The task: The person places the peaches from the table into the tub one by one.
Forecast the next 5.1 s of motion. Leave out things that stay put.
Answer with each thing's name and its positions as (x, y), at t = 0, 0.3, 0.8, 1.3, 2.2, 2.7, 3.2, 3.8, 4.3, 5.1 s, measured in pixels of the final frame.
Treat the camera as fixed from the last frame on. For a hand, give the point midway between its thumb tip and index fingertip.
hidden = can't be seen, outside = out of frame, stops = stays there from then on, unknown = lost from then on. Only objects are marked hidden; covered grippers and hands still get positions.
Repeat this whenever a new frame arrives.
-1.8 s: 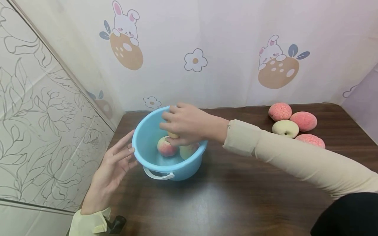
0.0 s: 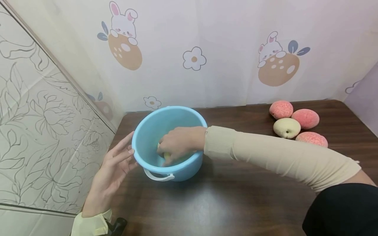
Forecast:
right hand: (169, 163) (168, 164) (171, 161) (168, 151) (184, 126) (198, 113) (217, 109) (241, 108) (258, 107) (271, 106)

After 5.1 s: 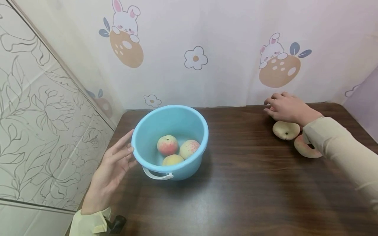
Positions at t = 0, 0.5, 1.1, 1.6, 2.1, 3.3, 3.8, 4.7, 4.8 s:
round speckled pink peach: (279, 112) (279, 112) (278, 112) (276, 111) (268, 110) (255, 108) (246, 107) (223, 105) (221, 105)
right hand: (272, 107) (274, 108) (276, 113) (276, 115) (264, 113) (257, 109) (247, 108) (220, 107) (218, 107)

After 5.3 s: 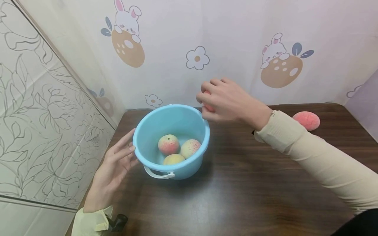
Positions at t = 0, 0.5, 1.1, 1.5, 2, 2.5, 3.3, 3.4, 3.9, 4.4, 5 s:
round speckled pink peach: (214, 102) (200, 106) (188, 116) (185, 122) (183, 127) (181, 131) stops
right hand: (209, 105) (199, 108) (186, 120) (185, 128) (181, 137) (180, 142) (179, 140) (179, 139) (180, 135) (185, 121) (200, 114)

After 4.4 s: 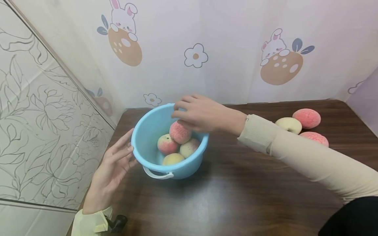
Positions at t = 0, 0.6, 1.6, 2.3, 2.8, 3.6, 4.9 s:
right hand: (183, 120) (199, 114) (235, 115) (257, 114) (269, 114) (282, 118) (277, 126)

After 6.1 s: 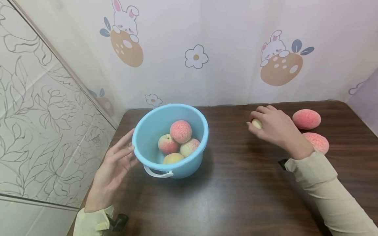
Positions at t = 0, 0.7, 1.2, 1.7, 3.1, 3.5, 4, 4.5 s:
pale cream peach: (263, 124) (243, 115) (229, 112) (215, 114) (185, 133) (184, 143) (184, 147) (186, 152)
right hand: (257, 123) (237, 114) (222, 112) (207, 114) (181, 134) (180, 148) (181, 151) (182, 154)

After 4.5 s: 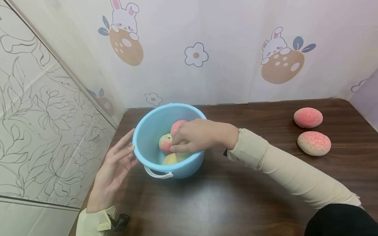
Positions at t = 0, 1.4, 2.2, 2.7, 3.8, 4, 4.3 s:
right hand: (183, 153) (190, 120) (230, 107) (251, 106) (299, 101) (302, 104) (304, 107)

